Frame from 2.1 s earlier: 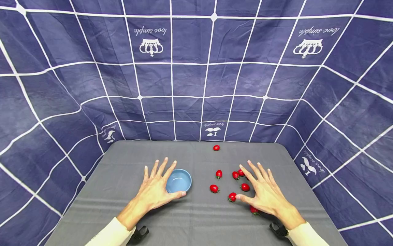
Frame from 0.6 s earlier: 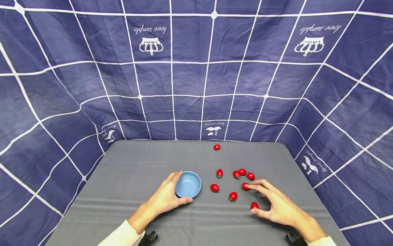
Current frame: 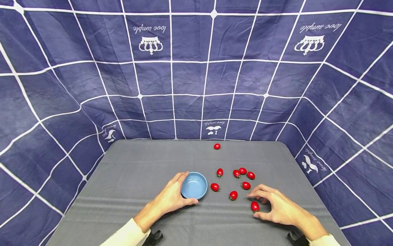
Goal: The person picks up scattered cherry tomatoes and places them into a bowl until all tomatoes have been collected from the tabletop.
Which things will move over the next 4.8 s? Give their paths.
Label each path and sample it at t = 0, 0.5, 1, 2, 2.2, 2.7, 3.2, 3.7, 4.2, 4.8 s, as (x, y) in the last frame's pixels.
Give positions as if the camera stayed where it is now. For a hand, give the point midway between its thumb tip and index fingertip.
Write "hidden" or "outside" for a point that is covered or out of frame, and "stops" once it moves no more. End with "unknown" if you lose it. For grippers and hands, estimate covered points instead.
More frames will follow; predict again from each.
red cherry tomato: (255, 206) (254, 207) (252, 204) (225, 185) (218, 182) (203, 181) (196, 191) (190, 190) stops
right hand: (250, 210) (250, 213) (249, 210) (222, 191) (214, 189) (200, 186) (194, 186) (200, 186) (212, 187) (225, 193)

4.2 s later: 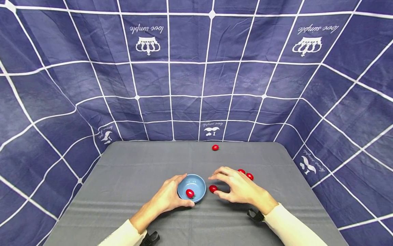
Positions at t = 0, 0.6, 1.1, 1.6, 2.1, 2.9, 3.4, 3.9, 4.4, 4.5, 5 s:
red cherry tomato: (232, 197) (232, 197) (232, 197) (232, 197) (230, 197) (225, 188) (216, 183) (208, 179) (201, 178) (199, 178) (197, 177)
right hand: (210, 189) (224, 195) (228, 200) (227, 203) (225, 203) (220, 193) (212, 188) (203, 185) (196, 184) (194, 183) (192, 182)

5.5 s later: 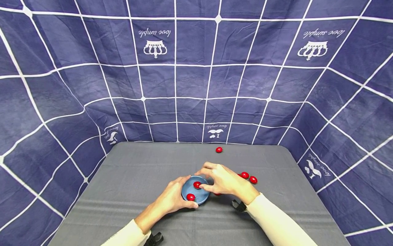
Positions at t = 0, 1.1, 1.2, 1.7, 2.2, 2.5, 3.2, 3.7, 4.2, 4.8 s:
right hand: (195, 185) (209, 180) (211, 180) (233, 179) (249, 178) (251, 179) (249, 182) (253, 183) (254, 180) (249, 177)

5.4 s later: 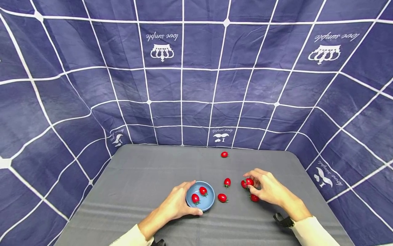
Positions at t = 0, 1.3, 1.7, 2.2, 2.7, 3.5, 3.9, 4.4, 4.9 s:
red cherry tomato: (249, 182) (219, 188) (213, 190) (208, 193) (201, 201) stops
right hand: (245, 184) (214, 191) (208, 195) (204, 197) (202, 198) (207, 196) (212, 196) (220, 194) (230, 197)

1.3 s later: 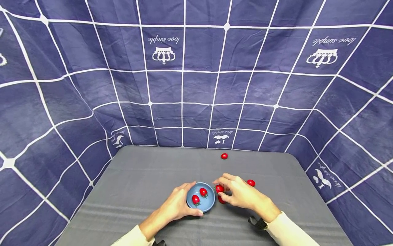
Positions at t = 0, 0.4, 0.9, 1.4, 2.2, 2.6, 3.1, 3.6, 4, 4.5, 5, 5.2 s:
red cherry tomato: (219, 189) (213, 191) (208, 194) (201, 201) stops
right hand: (215, 192) (209, 196) (204, 198) (203, 199) (208, 197) (213, 196) (220, 195) (230, 197) (238, 194) (246, 192) (252, 200) (253, 201)

